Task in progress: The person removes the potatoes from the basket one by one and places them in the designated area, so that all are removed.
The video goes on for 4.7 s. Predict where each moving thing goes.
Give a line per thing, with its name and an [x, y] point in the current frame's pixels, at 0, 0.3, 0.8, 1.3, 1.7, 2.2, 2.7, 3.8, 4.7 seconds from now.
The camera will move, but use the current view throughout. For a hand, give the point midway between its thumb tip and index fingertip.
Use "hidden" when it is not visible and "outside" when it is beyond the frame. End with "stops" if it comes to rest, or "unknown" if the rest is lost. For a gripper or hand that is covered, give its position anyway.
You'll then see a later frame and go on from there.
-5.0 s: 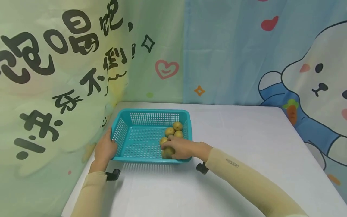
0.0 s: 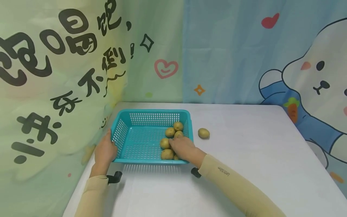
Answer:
round brownish potato: hidden hidden [174, 141] [189, 132] [208, 129] [219, 135] stops
right hand: [177, 146] [177, 144] [176, 140] [190, 132] [208, 129] [219, 133] [220, 133] [221, 131] [226, 129]

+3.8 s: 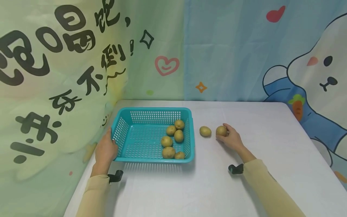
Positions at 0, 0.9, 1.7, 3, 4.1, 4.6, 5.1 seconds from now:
small tan potato: [180, 156] [180, 156] [180, 156] [174, 149] [213, 123] [233, 125] [237, 131]
right hand: [223, 129] [228, 128] [177, 148] [179, 151] [214, 122] [233, 124] [238, 130]

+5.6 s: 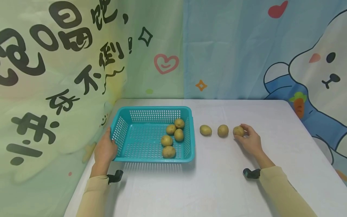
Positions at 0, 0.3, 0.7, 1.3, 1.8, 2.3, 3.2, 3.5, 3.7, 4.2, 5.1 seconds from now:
large tan potato: [169, 152] [169, 152] [169, 152] [169, 152] [169, 152] [169, 152] [169, 152] [169, 153] [169, 153] [170, 152] [181, 136]
right hand: [241, 129] [241, 130] [245, 132] [251, 130] [208, 134] [173, 149] [174, 151] [173, 151] [170, 152] [171, 153] [181, 138]

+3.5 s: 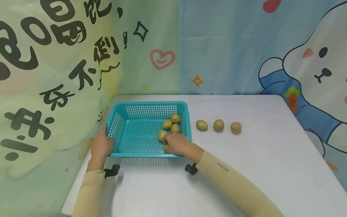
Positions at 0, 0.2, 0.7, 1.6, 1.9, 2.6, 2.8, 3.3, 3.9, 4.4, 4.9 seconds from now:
large tan potato: [166, 148] [166, 148] [167, 148] [177, 131] [190, 126] [202, 138] [204, 139] [203, 140] [202, 139] stops
right hand: [170, 146] [167, 148] [168, 148] [177, 133] [189, 127] [202, 137] [204, 139] [203, 139] [205, 136] [216, 132] [198, 123]

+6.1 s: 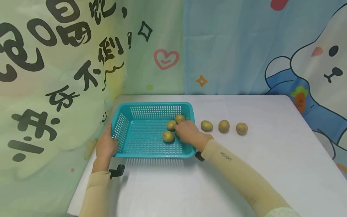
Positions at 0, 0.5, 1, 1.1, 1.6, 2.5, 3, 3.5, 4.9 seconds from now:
oval yellow potato: [178, 131] [177, 129] [176, 128] [175, 126] [184, 120] [220, 139] [226, 142] [225, 142] [227, 143]
right hand: [182, 131] [183, 132] [178, 127] [177, 125] [185, 120] [220, 136] [227, 140] [226, 140] [200, 139]

